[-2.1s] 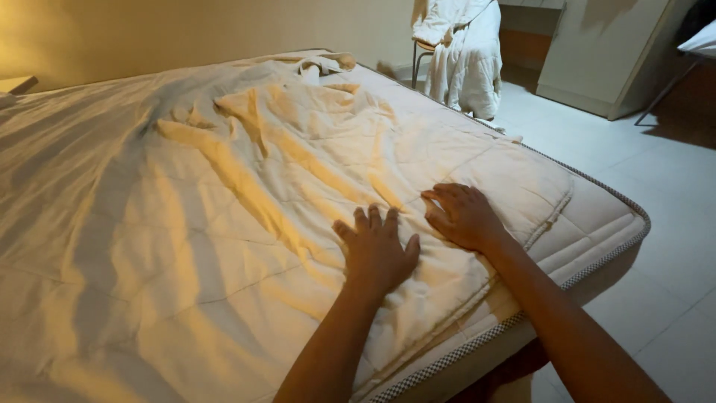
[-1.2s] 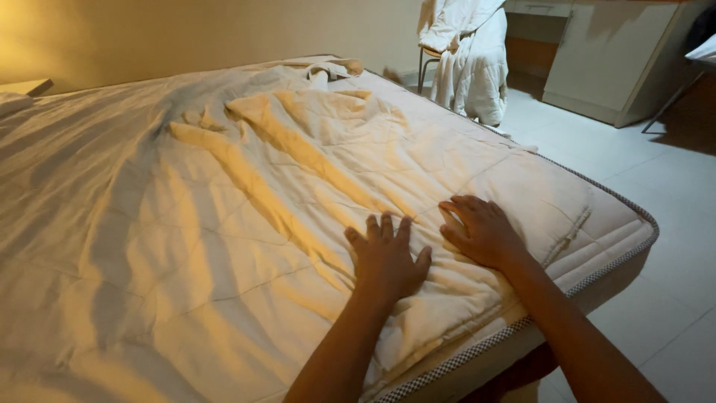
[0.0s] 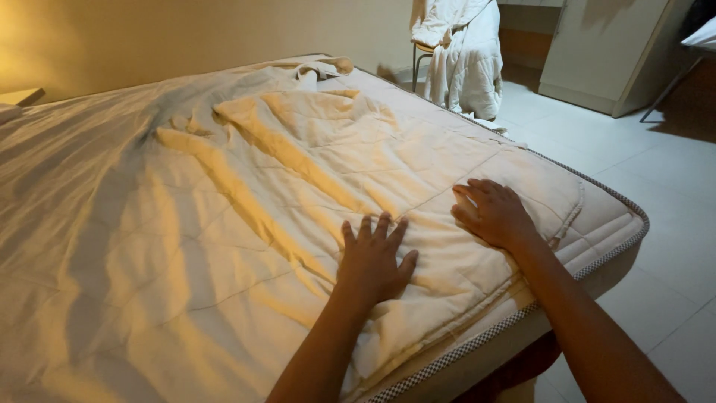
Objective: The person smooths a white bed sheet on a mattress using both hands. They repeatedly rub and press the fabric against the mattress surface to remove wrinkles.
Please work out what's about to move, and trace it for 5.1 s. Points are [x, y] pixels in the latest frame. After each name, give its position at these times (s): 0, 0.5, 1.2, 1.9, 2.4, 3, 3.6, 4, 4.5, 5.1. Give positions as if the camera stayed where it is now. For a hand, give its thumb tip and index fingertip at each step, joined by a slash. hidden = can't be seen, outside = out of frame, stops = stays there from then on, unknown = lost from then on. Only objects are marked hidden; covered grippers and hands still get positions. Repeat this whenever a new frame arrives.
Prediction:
white quilted bed sheet: [227, 215] [220, 212] [224, 215] [246, 200] [240, 202] [214, 207] [199, 210] [189, 212] [208, 206] [207, 217]
left hand: [415, 255]/[400, 217] [416, 260]/[404, 222] [419, 259]/[424, 224] [446, 250]/[429, 211] [448, 253]/[432, 217] [444, 267]/[430, 226] [442, 265]/[425, 227] [435, 268]/[421, 230] [428, 262]/[415, 227] [424, 255]/[411, 223]
right hand: [456, 214]/[459, 189] [463, 218]/[465, 194] [481, 213]/[476, 187] [492, 237]/[489, 202] [497, 238]/[492, 207] [487, 233]/[484, 210] [470, 221]/[466, 200] [465, 223]/[463, 204] [461, 221]/[460, 201] [459, 216]/[458, 196]

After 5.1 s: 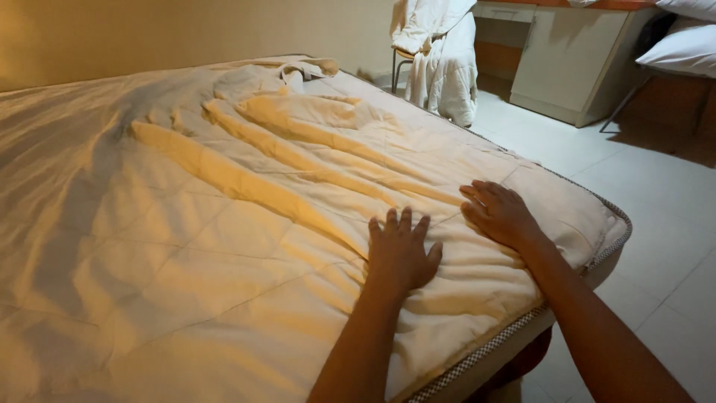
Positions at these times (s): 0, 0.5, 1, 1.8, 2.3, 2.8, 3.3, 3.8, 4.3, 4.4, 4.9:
white quilted bed sheet: [209, 210] [228, 212] [263, 207] [241, 223] [244, 221] [242, 227] [237, 234] [236, 231] [229, 230] [226, 230] [189, 241]
left hand: [439, 246]/[423, 215] [440, 247]/[424, 215] [429, 255]/[420, 223] [441, 256]/[426, 222] [505, 296]/[491, 255] [505, 298]/[495, 260] [372, 263]/[351, 227] [377, 270]/[355, 232] [357, 276]/[341, 236] [329, 282]/[318, 254] [149, 326]/[143, 303]
right hand: [467, 209]/[464, 191] [464, 212]/[461, 190] [464, 221]/[461, 199] [467, 218]/[464, 194] [532, 203]/[524, 189] [536, 208]/[536, 190] [425, 218]/[424, 204] [410, 249]/[407, 218] [388, 258]/[377, 239] [349, 281]/[338, 246] [267, 304]/[264, 266]

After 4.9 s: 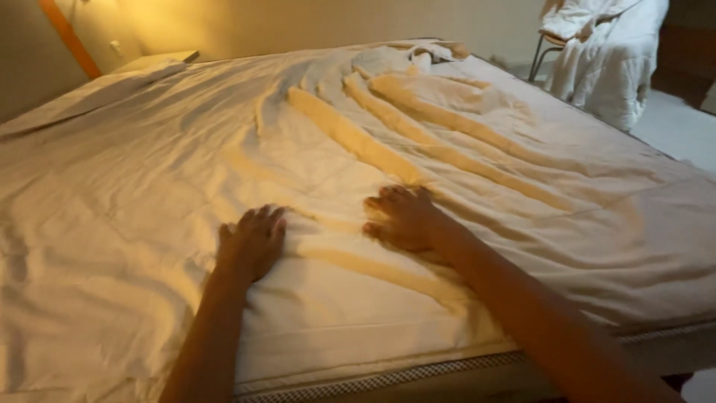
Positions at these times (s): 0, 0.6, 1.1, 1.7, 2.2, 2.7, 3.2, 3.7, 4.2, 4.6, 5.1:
white quilted bed sheet: [319, 168] [294, 165] [277, 168] [271, 166] [290, 162] [316, 155] [327, 137] [326, 133] [319, 155] [303, 150] [291, 153]
left hand: [283, 224]/[280, 209] [294, 232]/[280, 207] [203, 235]/[199, 217] [193, 247]/[166, 229] [218, 251]/[221, 227] [365, 224]/[356, 198] [384, 173]/[368, 153] [377, 171]/[359, 148] [368, 183]/[347, 178] [382, 187]/[381, 161] [377, 192]/[378, 169]
right hand: [367, 231]/[369, 203] [365, 237]/[368, 201] [283, 265]/[282, 236] [252, 282]/[253, 238] [361, 237]/[352, 217] [411, 197]/[406, 181] [427, 172]/[425, 151] [436, 164]/[433, 144] [429, 176]/[429, 164] [448, 174]/[454, 157] [433, 167]/[437, 157]

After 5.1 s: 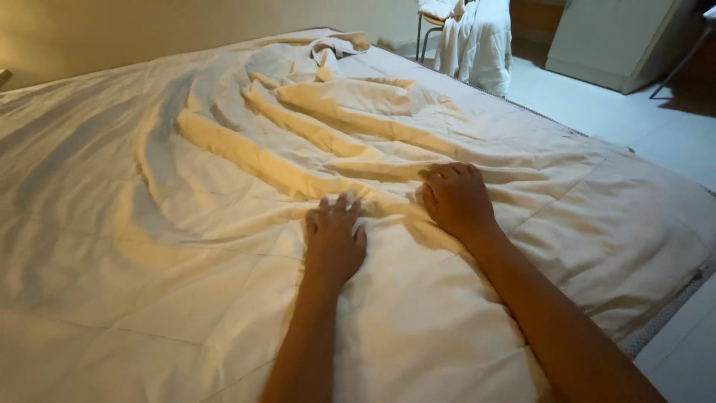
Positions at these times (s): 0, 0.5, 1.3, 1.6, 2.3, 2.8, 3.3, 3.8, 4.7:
white quilted bed sheet: [241, 207] [243, 208] [265, 203] [300, 201] [260, 185] [254, 186] [249, 181] [249, 188] [249, 187]
left hand: [363, 229]/[356, 201] [374, 229]/[372, 210] [364, 243]/[364, 222] [371, 253]/[371, 226] [385, 275]/[376, 236] [381, 264]/[360, 230] [363, 261]/[341, 237] [307, 267]/[302, 242] [333, 262]/[302, 239]
right hand: [424, 190]/[424, 176] [388, 218]/[391, 185] [410, 227]/[406, 219] [418, 246]/[418, 232] [403, 264]/[401, 229] [407, 259]/[404, 228] [406, 256]/[402, 233] [378, 250]/[387, 245] [354, 272]/[360, 237]

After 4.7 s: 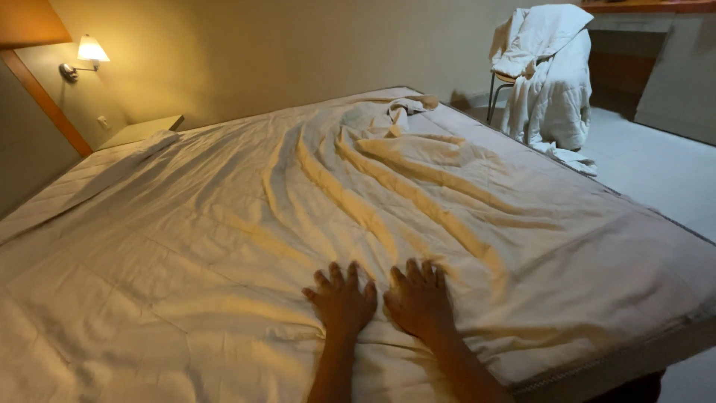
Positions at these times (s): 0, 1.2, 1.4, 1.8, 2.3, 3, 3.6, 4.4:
left hand: [371, 285]/[349, 262] [371, 311]/[358, 283] [381, 305]/[361, 277] [406, 288]/[387, 260] [410, 276]/[389, 247] [400, 293]/[389, 270] stops
right hand: [386, 296]/[396, 268] [399, 317]/[397, 298] [436, 297]/[436, 280] [442, 287]/[444, 267] [446, 285]/[447, 263] [434, 293]/[434, 282] [417, 308]/[428, 280] [424, 309]/[427, 289]

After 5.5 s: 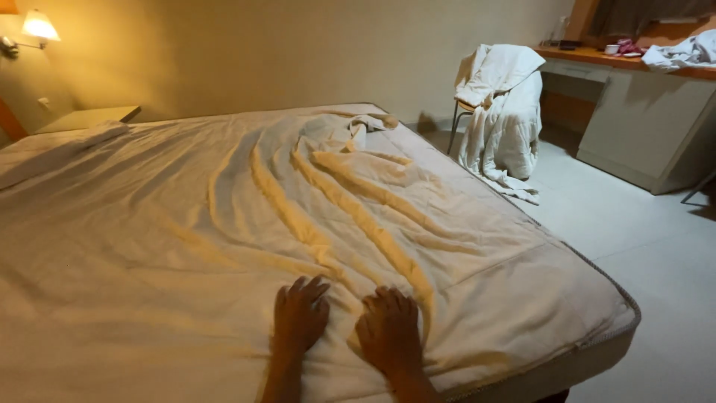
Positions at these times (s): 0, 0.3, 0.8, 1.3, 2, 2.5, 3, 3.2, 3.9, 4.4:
white quilted bed sheet: [260, 224] [269, 221] [268, 226] [210, 243] [154, 260] [148, 262] [149, 262] [158, 257] [162, 245] [162, 250]
left hand: [324, 302]/[326, 286] [321, 302]/[324, 290] [319, 303]/[323, 294] [299, 358]/[301, 327] [188, 376]/[171, 344] [183, 387]/[165, 355] [181, 385]/[164, 351] [167, 355]/[166, 338] [155, 351]/[142, 323] [154, 354]/[140, 326]
right hand: [361, 319]/[366, 299] [366, 323]/[371, 304] [362, 324]/[367, 307] [356, 321]/[361, 310] [227, 341]/[230, 319] [210, 360]/[217, 331] [213, 353]/[220, 326] [211, 333]/[214, 311] [207, 335]/[216, 308] [208, 339]/[216, 308]

